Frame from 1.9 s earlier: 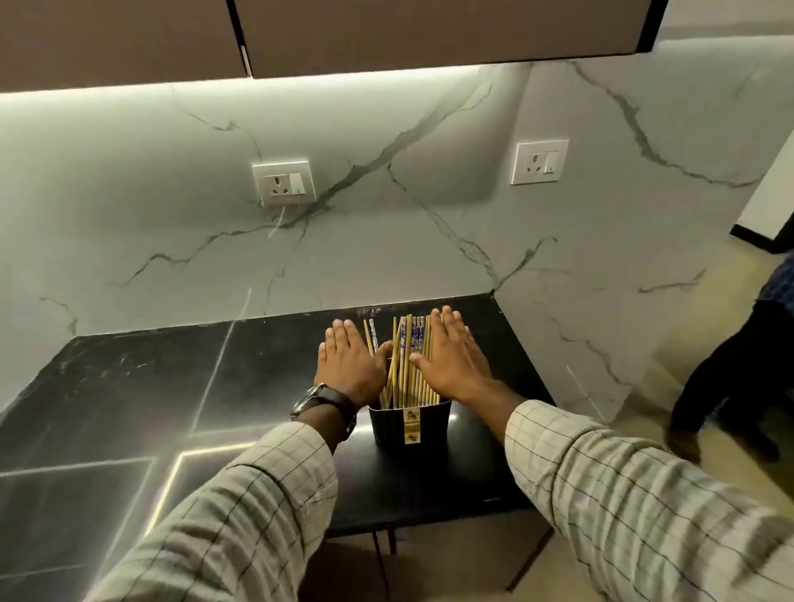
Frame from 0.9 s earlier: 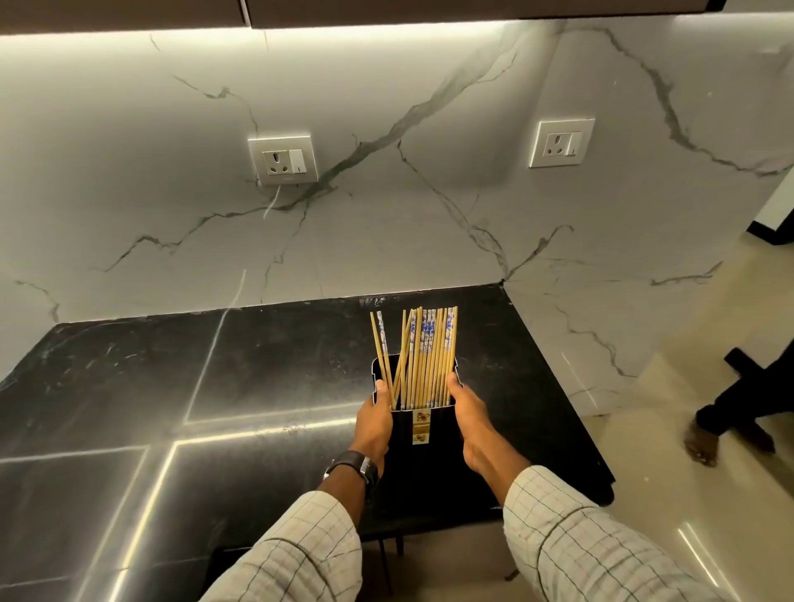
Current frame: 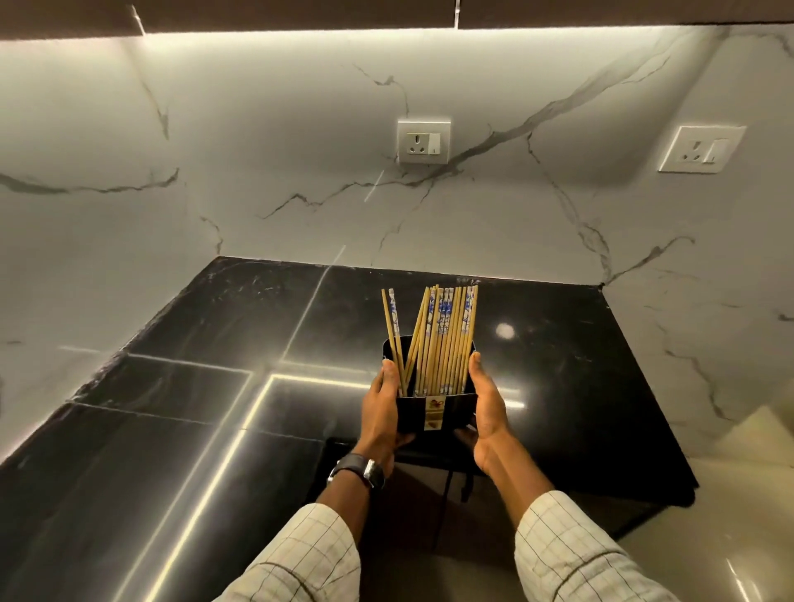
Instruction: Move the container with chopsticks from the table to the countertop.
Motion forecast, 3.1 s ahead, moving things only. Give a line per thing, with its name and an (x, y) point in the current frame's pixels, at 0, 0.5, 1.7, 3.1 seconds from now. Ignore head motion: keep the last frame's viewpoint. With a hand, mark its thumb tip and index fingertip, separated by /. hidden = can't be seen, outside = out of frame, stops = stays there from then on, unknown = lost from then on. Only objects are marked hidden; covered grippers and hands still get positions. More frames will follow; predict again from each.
black chopstick container: (431, 397) (357, 501) hidden hidden
left hand: (387, 366)/(405, 371) (288, 471)/(314, 453) unknown
right hand: (470, 356)/(452, 363) (394, 420)/(368, 419) unknown

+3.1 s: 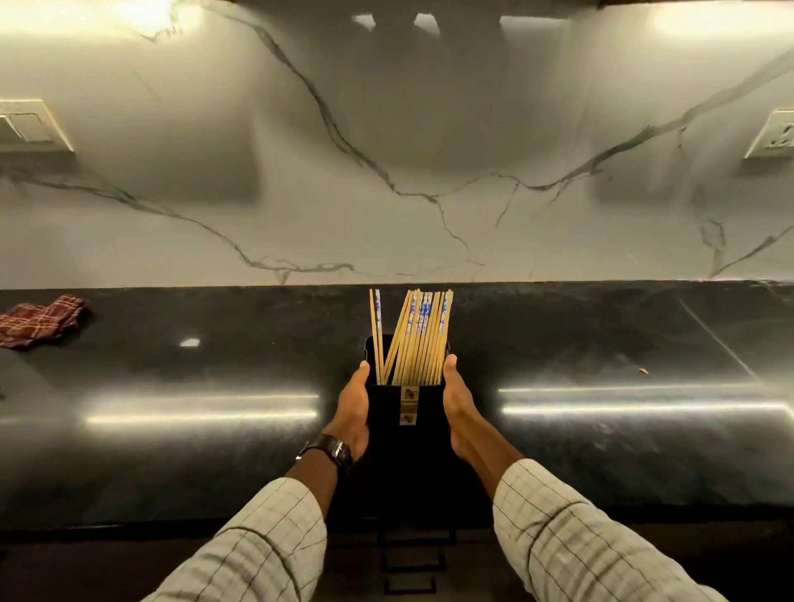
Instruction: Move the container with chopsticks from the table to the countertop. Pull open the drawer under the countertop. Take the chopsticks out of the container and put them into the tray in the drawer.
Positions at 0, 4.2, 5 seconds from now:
left hand: (364, 365)/(397, 378) outside (352, 356)/(361, 366)
right hand: (451, 359)/(430, 369) (520, 558)/(520, 545) (443, 322)/(462, 307)

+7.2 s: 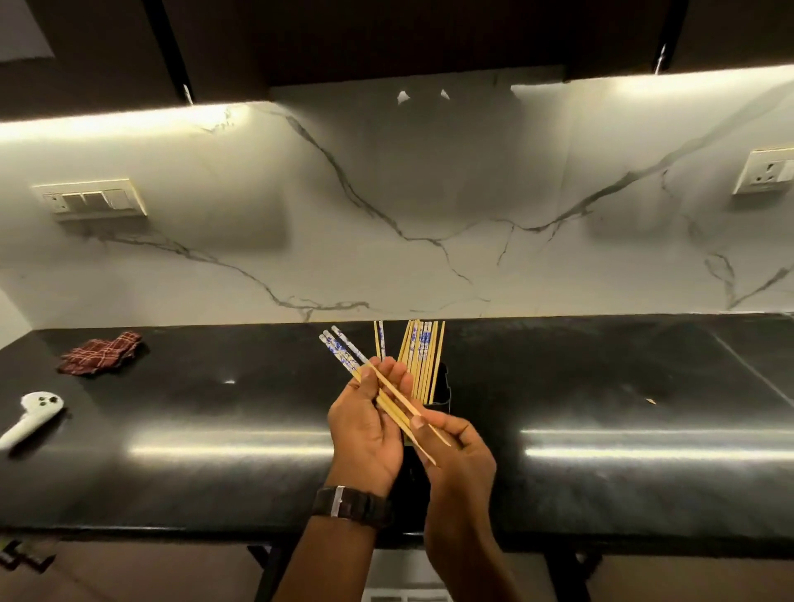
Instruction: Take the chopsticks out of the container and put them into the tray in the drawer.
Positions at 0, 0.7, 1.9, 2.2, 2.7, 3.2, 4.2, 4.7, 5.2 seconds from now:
bunch of wooden chopsticks: (382, 395) (365, 506) (414, 589) outside outside outside hidden hidden hidden
bunch of wooden chopsticks: hidden hidden hidden hidden hidden hidden (423, 361) (431, 355) (432, 307)
left hand: (371, 368)/(389, 361) (333, 451)/(343, 444) (366, 587)/(369, 580) outside outside outside/(378, 601) (354, 351)/(378, 348) (362, 369)/(387, 372) (390, 368)/(400, 357)
right hand: (417, 425)/(420, 417) (400, 540)/(399, 531) (479, 585)/(482, 598) outside outside (476, 595)/outside (421, 339)/(429, 334) (440, 334)/(436, 337) (451, 280)/(454, 271)

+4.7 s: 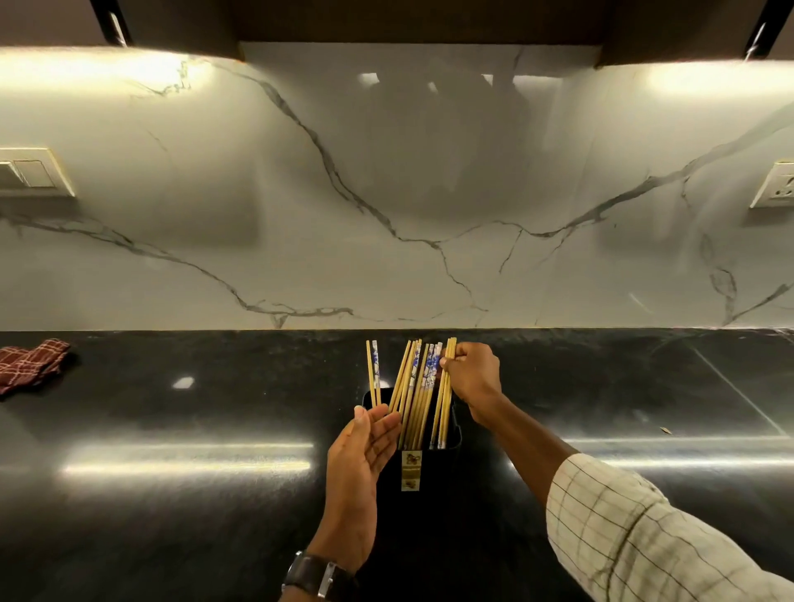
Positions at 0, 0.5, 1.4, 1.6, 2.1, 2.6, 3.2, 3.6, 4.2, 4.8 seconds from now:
bunch of wooden chopsticks: (444, 393) (471, 352) (368, 577) outside outside outside outside outside stops
bunch of wooden chopsticks: hidden hidden (441, 398) (441, 398) (441, 398) (441, 398) (441, 398) (441, 398) (437, 399) (453, 387)
left hand: (359, 411)/(388, 412) (399, 417)/(412, 404) (349, 538)/(359, 527) outside outside outside outside (284, 537)/(293, 574) (358, 404)/(394, 401) (371, 426)/(396, 425)
right hand: (447, 358)/(443, 363) (480, 306)/(482, 294) outside outside outside outside outside (522, 502)/(512, 507) (438, 378)/(462, 370) (468, 348)/(474, 340)

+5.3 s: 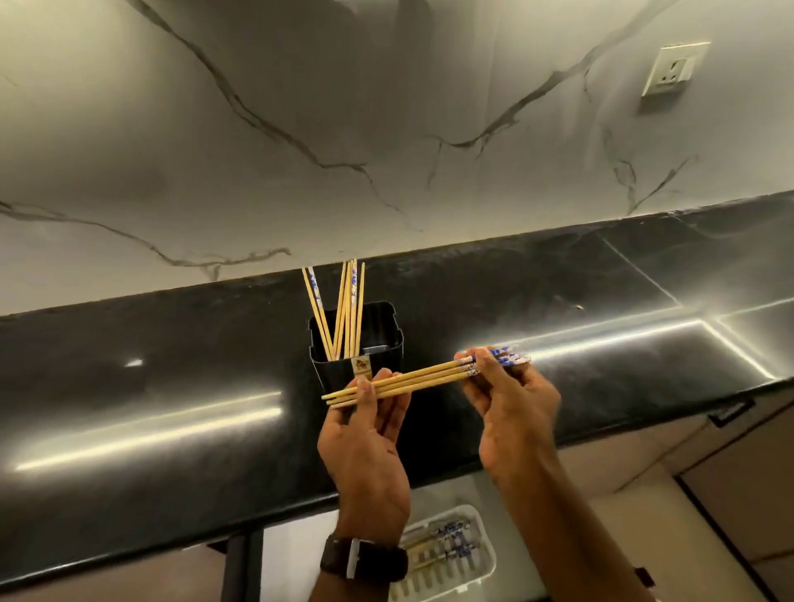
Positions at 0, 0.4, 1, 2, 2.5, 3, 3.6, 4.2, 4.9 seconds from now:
bunch of wooden chopsticks: (424, 377) (420, 495) (411, 560) (411, 564) hidden hidden hidden hidden hidden
bunch of wooden chopsticks: hidden hidden hidden (356, 311) (356, 311) (356, 311) (363, 304) (368, 308) (370, 274)
left hand: (365, 386)/(369, 379) (357, 508)/(368, 504) (355, 573)/(360, 569) (359, 541)/(371, 537) (311, 373)/(314, 382) (329, 361)/(323, 357) (326, 354)/(321, 352) (325, 354)/(316, 355) (328, 355)/(315, 357)
right hand: (476, 354)/(478, 353) (467, 473)/(468, 470) (458, 550)/(452, 549) (437, 532)/(425, 540) (404, 368)/(392, 375) (350, 288)/(374, 271) (363, 274)/(363, 281) (373, 278)/(380, 272) (385, 219)/(391, 208)

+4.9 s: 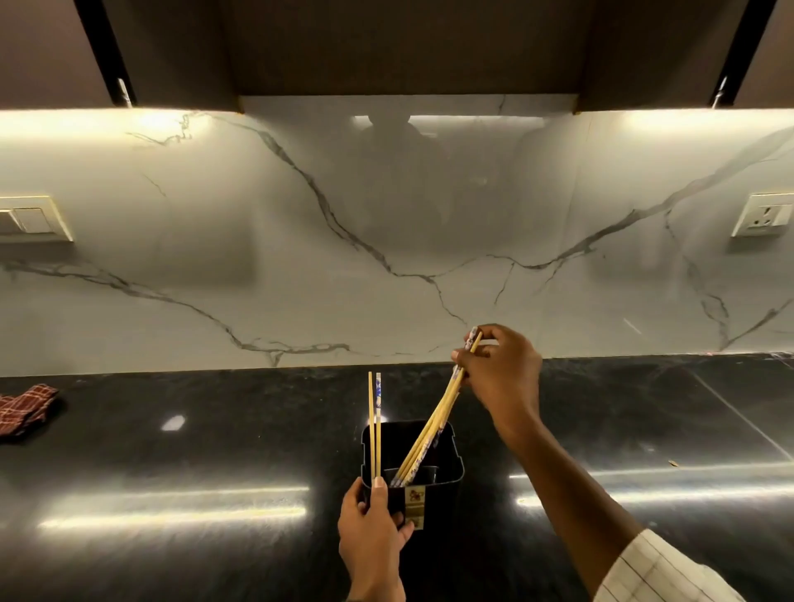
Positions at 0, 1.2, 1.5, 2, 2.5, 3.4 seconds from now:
bunch of wooden chopsticks: (439, 407) (429, 575) (448, 598) (429, 598) (393, 577) outside
left hand: (378, 484)/(362, 481) (438, 557)/(457, 539) (442, 563)/(464, 548) (415, 562)/(433, 549) (404, 554)/(427, 550) outside
right hand: (461, 349)/(468, 339) outside outside outside outside/(651, 562) (506, 575)/(495, 521)

